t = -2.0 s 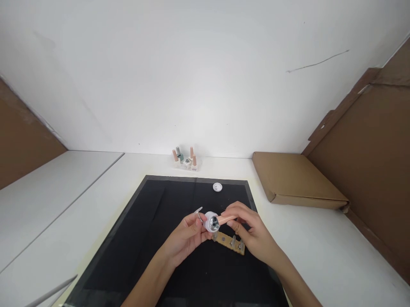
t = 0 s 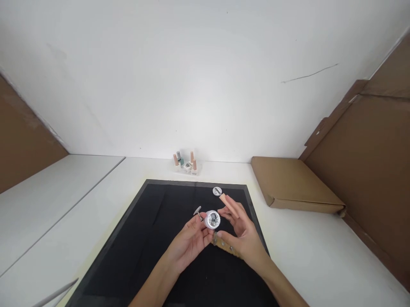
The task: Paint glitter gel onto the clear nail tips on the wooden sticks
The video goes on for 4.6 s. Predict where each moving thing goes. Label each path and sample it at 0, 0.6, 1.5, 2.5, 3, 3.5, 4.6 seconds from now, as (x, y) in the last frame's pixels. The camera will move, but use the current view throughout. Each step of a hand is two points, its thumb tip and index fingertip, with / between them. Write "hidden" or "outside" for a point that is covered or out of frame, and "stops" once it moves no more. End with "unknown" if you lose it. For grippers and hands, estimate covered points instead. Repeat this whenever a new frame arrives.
small white glitter gel jar: (213, 220) (226, 211) (222, 214) stops
peach-handled nail brush: (227, 203) (234, 197) (233, 200) (232, 222) (237, 217) (234, 221) (238, 216)
clear nail tip on small metal holder: (197, 211) (196, 209) (205, 212) (215, 223) (215, 221) (217, 223) (219, 228)
left hand: (201, 216)/(207, 217) (201, 212)/(207, 213) (209, 215)/(210, 210) (215, 223)/(220, 223) (215, 222)/(222, 219) (217, 224)/(221, 225) (219, 230)/(223, 232)
right hand: (218, 230)/(226, 197) (227, 214)/(231, 189) (232, 208)/(227, 195) (229, 219)/(227, 223) (234, 215)/(233, 217) (233, 221)/(230, 230) (237, 216)/(232, 219)

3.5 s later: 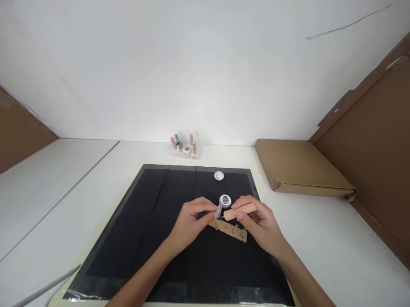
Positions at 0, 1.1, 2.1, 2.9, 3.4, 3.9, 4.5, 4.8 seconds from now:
right hand: (237, 212)/(233, 221) (241, 206)/(236, 209) (233, 213)/(228, 210) (231, 215)/(224, 212) (232, 215)/(223, 211) (232, 217)/(221, 213) (232, 215)/(224, 214) (237, 213)/(235, 212)

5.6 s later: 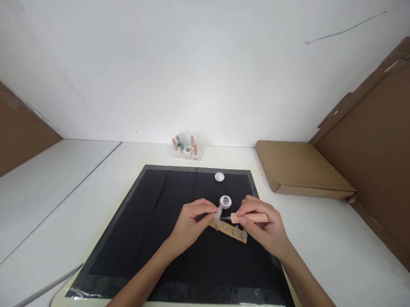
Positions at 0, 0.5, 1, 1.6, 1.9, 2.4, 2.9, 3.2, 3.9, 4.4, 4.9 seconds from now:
peach-handled nail brush: (247, 218) (244, 211) (242, 212) (241, 213) (244, 210) (242, 212) (243, 216) (243, 213) (243, 215) (245, 211) (244, 215)
clear nail tip on small metal holder: (218, 213) (219, 215) (220, 216) (219, 214) (219, 215) (218, 214) (220, 215) (220, 217) (221, 216) (222, 219) (224, 220)
left hand: (217, 215)/(223, 215) (219, 216)/(224, 218) (221, 218)/(225, 220) (220, 217)/(223, 221) (220, 216)/(224, 218) (220, 215)/(224, 216) (220, 217)/(225, 220) (220, 217)/(224, 220) (220, 219)/(222, 220) (220, 220)/(224, 221) (222, 222)/(225, 224)
right hand: (238, 215)/(237, 219) (237, 207)/(235, 211) (235, 207)/(234, 213) (233, 211)/(232, 212) (235, 210)/(233, 209) (238, 213)/(232, 216) (235, 213)/(232, 224) (237, 210)/(231, 215) (236, 211)/(236, 218) (240, 209)/(238, 215) (237, 212)/(236, 218)

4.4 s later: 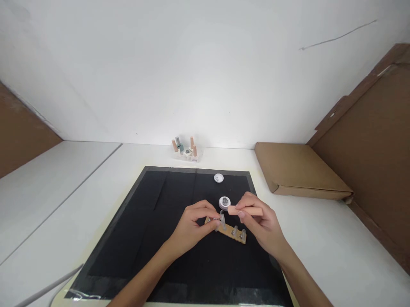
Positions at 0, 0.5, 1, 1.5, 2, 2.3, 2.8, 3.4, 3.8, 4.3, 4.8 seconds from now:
peach-handled nail brush: (243, 211) (242, 215) (243, 218) (246, 213) (243, 215) (242, 220) (243, 218) (245, 217) stops
clear nail tip on small metal holder: (222, 219) (223, 220) (222, 217) (223, 220) (221, 217) (220, 216) (219, 214) stops
right hand: (239, 209)/(237, 214) (236, 212)/(235, 218) (237, 214)/(239, 224) (241, 210)/(239, 215) (237, 213)/(235, 219) (235, 215)/(236, 225) (235, 214)/(236, 223) (239, 213)/(238, 221) (238, 214)/(240, 224) (240, 213)/(239, 222) (242, 215)/(238, 219)

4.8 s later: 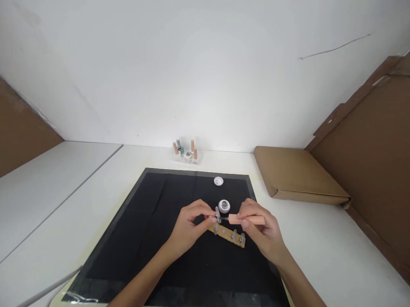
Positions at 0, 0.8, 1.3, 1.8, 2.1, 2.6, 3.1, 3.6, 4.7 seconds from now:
right hand: (241, 218)/(237, 222) (236, 219)/(233, 221) (235, 217)/(232, 222) (234, 219)/(235, 230) (235, 218)/(233, 225) (235, 219)/(237, 232) (236, 217)/(233, 223) (235, 216)/(232, 220) (238, 217)/(235, 222)

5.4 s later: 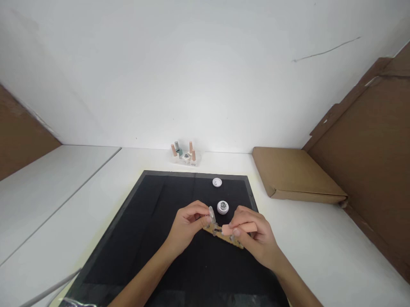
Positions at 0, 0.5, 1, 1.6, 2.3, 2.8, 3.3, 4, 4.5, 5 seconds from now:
peach-handled nail brush: (238, 229) (239, 224) (238, 222) (232, 226) (231, 225) (230, 228) (229, 229) (231, 226) (229, 230) (245, 203)
left hand: (214, 218)/(214, 218) (214, 217)/(213, 216) (213, 217)/(213, 218) (212, 215)/(217, 220) (214, 218)/(215, 226) (214, 219)/(217, 221) (215, 220)/(217, 222) (215, 219)/(216, 225) (214, 220)/(216, 221) (210, 212)/(215, 215)
right hand: (232, 226)/(230, 234) (233, 223)/(230, 227) (233, 226)/(230, 226) (227, 229)/(224, 226) (227, 228)/(223, 226) (226, 231)/(222, 229) (226, 232)/(220, 229) (227, 229)/(222, 226) (226, 232)/(219, 230) (240, 200)/(239, 211)

